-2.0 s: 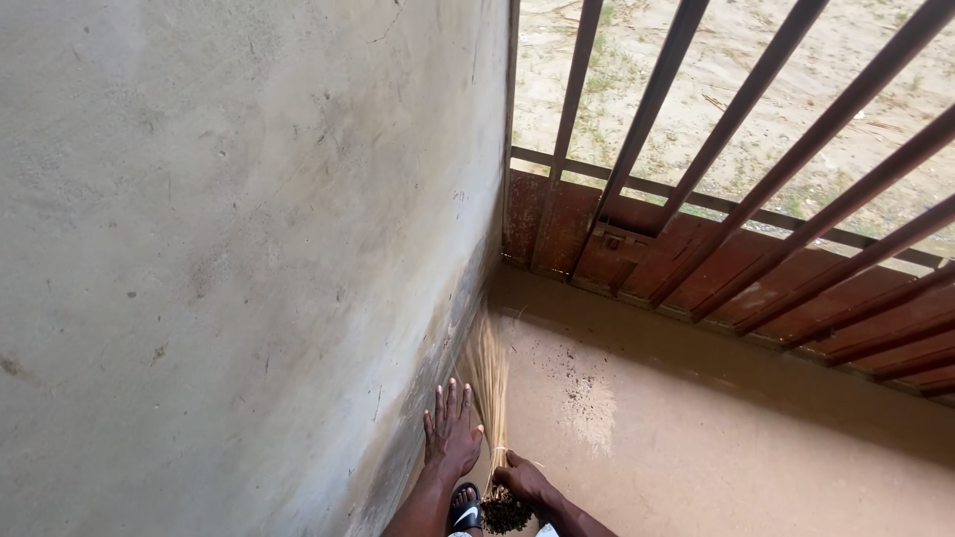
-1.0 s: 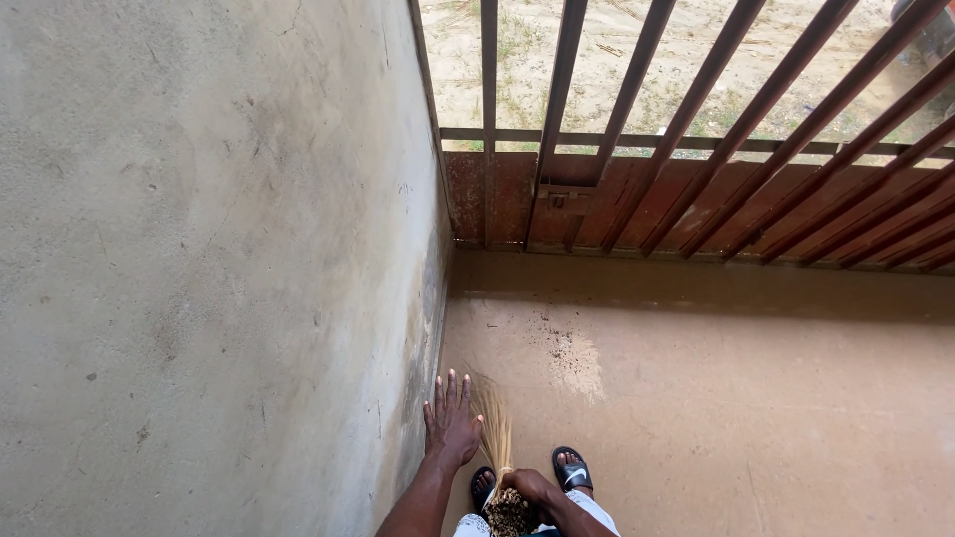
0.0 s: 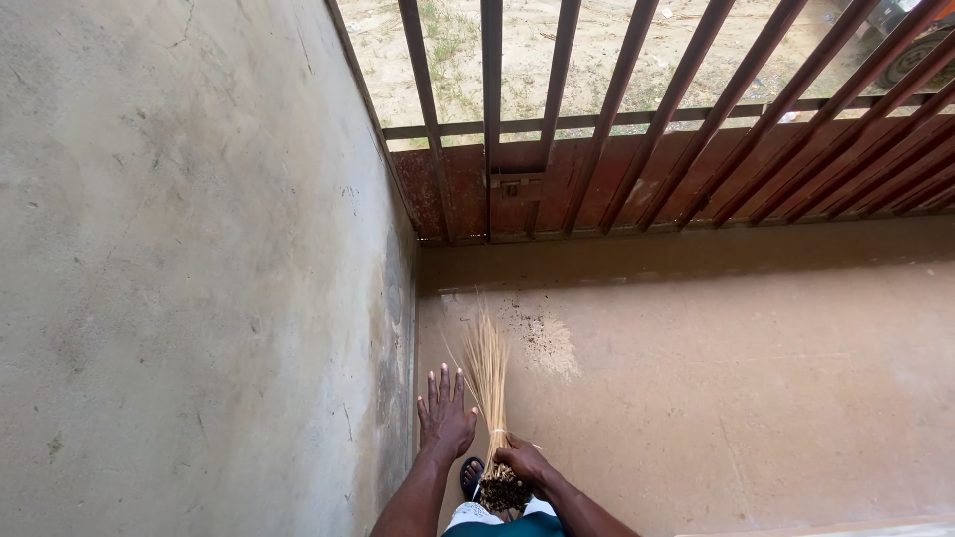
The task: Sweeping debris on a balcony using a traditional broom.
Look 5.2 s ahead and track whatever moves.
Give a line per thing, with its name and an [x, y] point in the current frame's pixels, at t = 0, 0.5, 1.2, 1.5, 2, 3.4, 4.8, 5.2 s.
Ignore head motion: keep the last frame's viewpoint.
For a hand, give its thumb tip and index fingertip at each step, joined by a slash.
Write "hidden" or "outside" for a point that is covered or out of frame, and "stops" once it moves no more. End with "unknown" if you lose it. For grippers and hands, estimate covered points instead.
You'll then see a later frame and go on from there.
straw hand broom: [497, 428] [509, 443] [495, 456] [470, 473] [459, 454] [468, 435] [496, 454] [506, 476]
left hand: [474, 409]/[457, 368] [494, 414]/[475, 369] [514, 430]/[484, 371] [497, 426]/[476, 371] [481, 417]/[465, 364] [477, 417]/[469, 362] [499, 420]/[499, 364] [507, 422]/[507, 366]
right hand: [498, 456]/[493, 441] [511, 461]/[503, 459] [498, 473]/[490, 473] [472, 477]/[463, 486] [456, 468]/[455, 456] [455, 466]/[469, 446] [498, 478]/[499, 456] [516, 494]/[510, 498]

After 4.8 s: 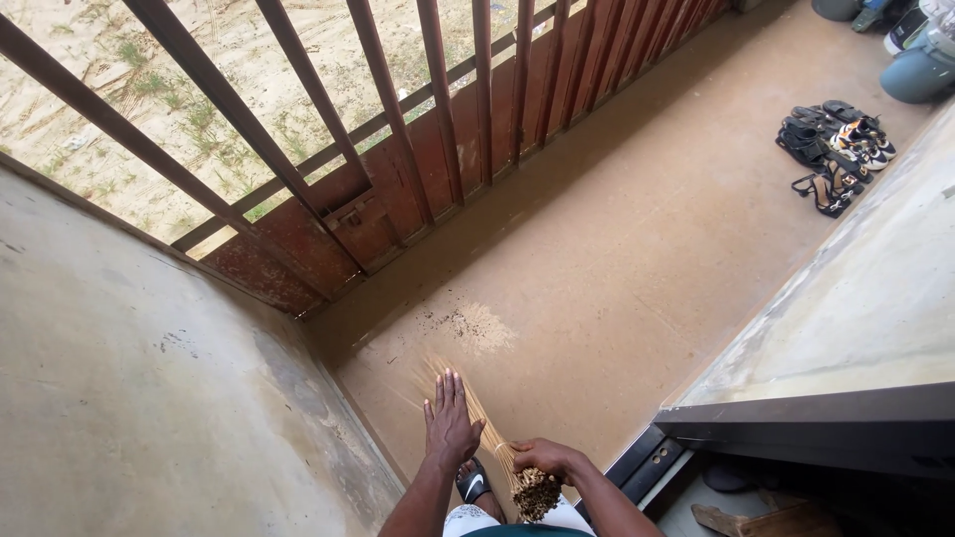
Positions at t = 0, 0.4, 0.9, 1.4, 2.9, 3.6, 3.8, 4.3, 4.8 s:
straw hand broom: [501, 450] [521, 462] [545, 419] [591, 419] [601, 389] [559, 400] [592, 380] [557, 409] [613, 384]
left hand: [484, 421]/[454, 375] [491, 417]/[461, 372] [495, 411]/[466, 365] [506, 406]/[479, 357] [525, 393]/[502, 345] [529, 389]/[503, 340] [530, 389]/[504, 340] [532, 383]/[509, 333] [527, 377]/[508, 327]
right hand: [516, 468]/[505, 450] [538, 470]/[536, 476] [575, 450]/[562, 424] [591, 429]/[581, 433] [618, 416]/[612, 402] [578, 419]/[571, 410] [606, 404]/[596, 389] [571, 420]/[555, 427] [619, 400]/[608, 393]

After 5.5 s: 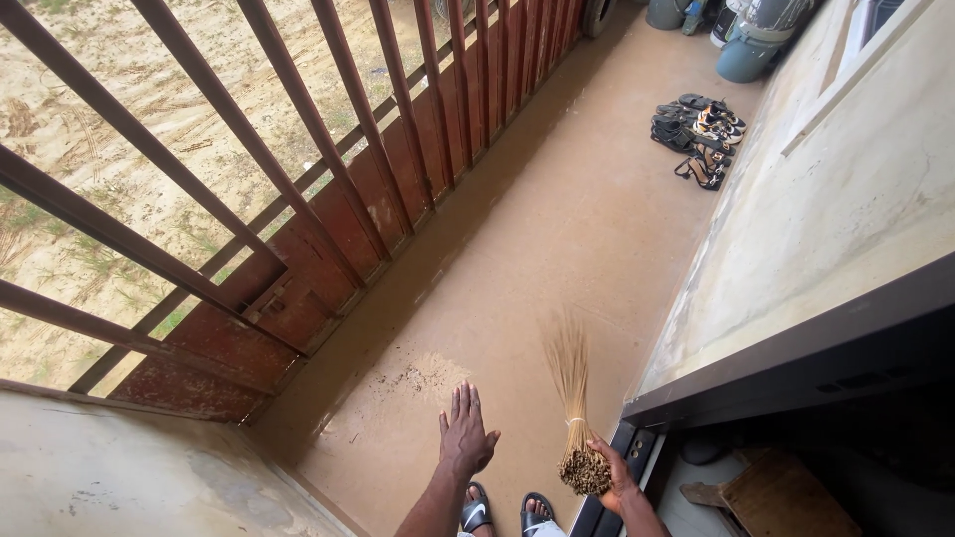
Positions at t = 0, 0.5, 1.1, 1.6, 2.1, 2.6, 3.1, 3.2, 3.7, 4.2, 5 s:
straw hand broom: [575, 418] [525, 445] [547, 448] [562, 417] [527, 447] [581, 430] [549, 433] [569, 422] [545, 451] [595, 411] [589, 415]
left hand: [498, 434]/[469, 386] [490, 427]/[464, 379] [487, 428]/[464, 379] [491, 427]/[470, 377] [499, 423]/[478, 374] [503, 426]/[482, 375] [508, 425]/[487, 375] stops
right hand: [592, 441]/[578, 429] [552, 458]/[540, 462] [565, 461]/[555, 467] [584, 443]/[569, 429] [547, 460]/[535, 472] [587, 440]/[574, 444] [573, 456]/[558, 442] [590, 447]/[580, 433] [565, 466]/[552, 473] [607, 428]/[597, 420] [602, 431]/[589, 433]

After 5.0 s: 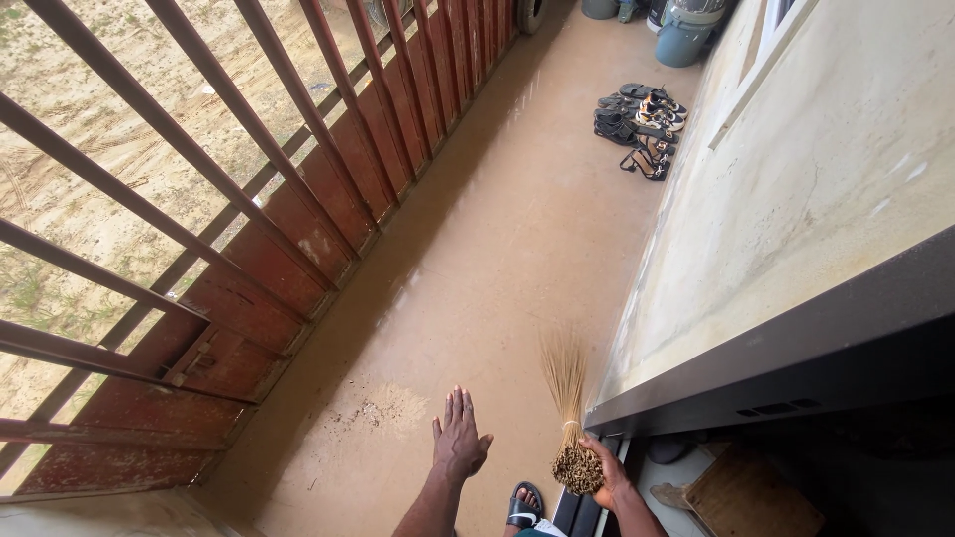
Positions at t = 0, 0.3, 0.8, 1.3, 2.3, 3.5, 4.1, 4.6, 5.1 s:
straw hand broom: [570, 422] [538, 459] [566, 420] [520, 453] [546, 418] [580, 421] [584, 405] [536, 439] [590, 419]
left hand: [490, 437]/[462, 391] [491, 438]/[462, 392] [490, 436]/[462, 389] [490, 434]/[460, 389] [497, 432]/[470, 384] [498, 415]/[470, 368] [503, 409]/[479, 363] stops
right hand: [583, 437]/[572, 440] [557, 468]/[549, 477] [579, 437]/[567, 429] [550, 462]/[533, 466] [576, 438]/[560, 427] [587, 430]/[571, 437] [607, 426]/[587, 416] [585, 464]/[571, 440] [609, 425]/[597, 427]

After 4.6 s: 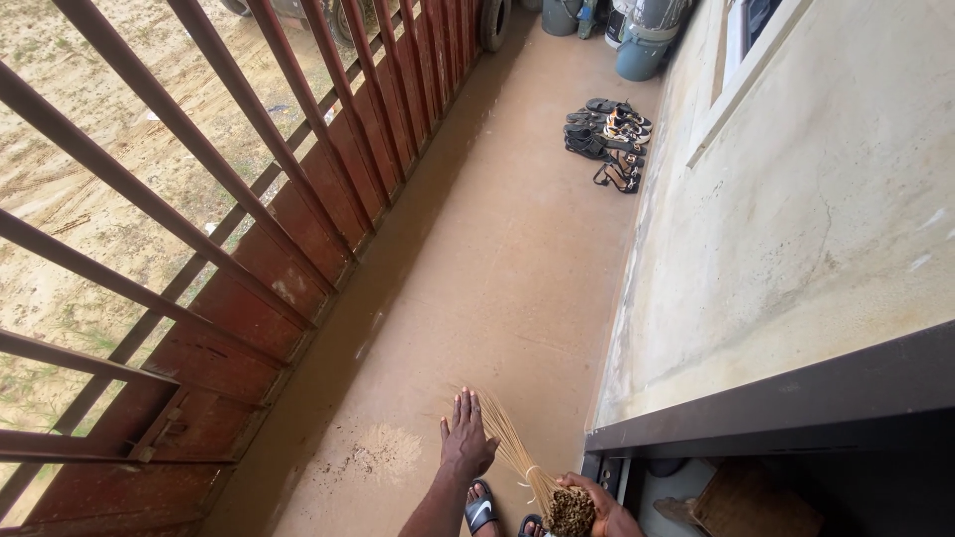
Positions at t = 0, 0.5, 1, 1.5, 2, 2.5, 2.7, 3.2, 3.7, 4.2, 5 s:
straw hand broom: [530, 470] [583, 444] [552, 437] [550, 456] [589, 413] [529, 456] [546, 429] [548, 451] [584, 408] [523, 453] [529, 451]
left hand: [498, 441]/[470, 392] [499, 438]/[473, 391] [499, 433]/[472, 387] [497, 431]/[470, 384] [503, 432]/[476, 385] [501, 435]/[475, 388] [501, 435]/[475, 387] [504, 433]/[477, 386] [504, 432]/[476, 386] [508, 430]/[479, 384] [508, 423]/[480, 377]
right hand: [581, 493]/[565, 469] [602, 449]/[590, 451] [584, 493]/[585, 450] [570, 497]/[569, 456] [613, 431]/[594, 430] [567, 456]/[554, 470] [579, 444]/[562, 454] [574, 456]/[564, 467] [595, 421]/[581, 428] [561, 455]/[551, 462] [584, 448]/[562, 440]

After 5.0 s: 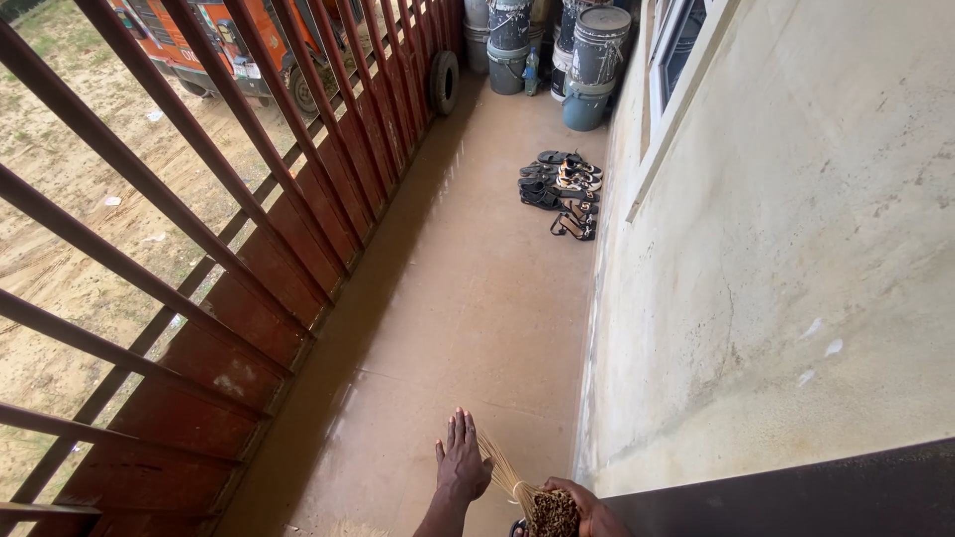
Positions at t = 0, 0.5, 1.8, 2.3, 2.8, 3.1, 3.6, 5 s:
straw hand broom: [518, 488] [568, 453] [532, 482] [525, 527] [562, 503] outside [549, 519] [533, 532]
left hand: [493, 460]/[463, 413] [480, 466]/[451, 420] [487, 483]/[462, 430] [482, 494]/[458, 441] [481, 508]/[456, 453] [480, 518]/[453, 461] [477, 524]/[449, 467] outside/[447, 480]
right hand: [573, 482]/[551, 474] [575, 460]/[561, 467] [589, 535]/[567, 501] outside/[549, 519] outside/[559, 522] outside [564, 530]/[553, 534] outside

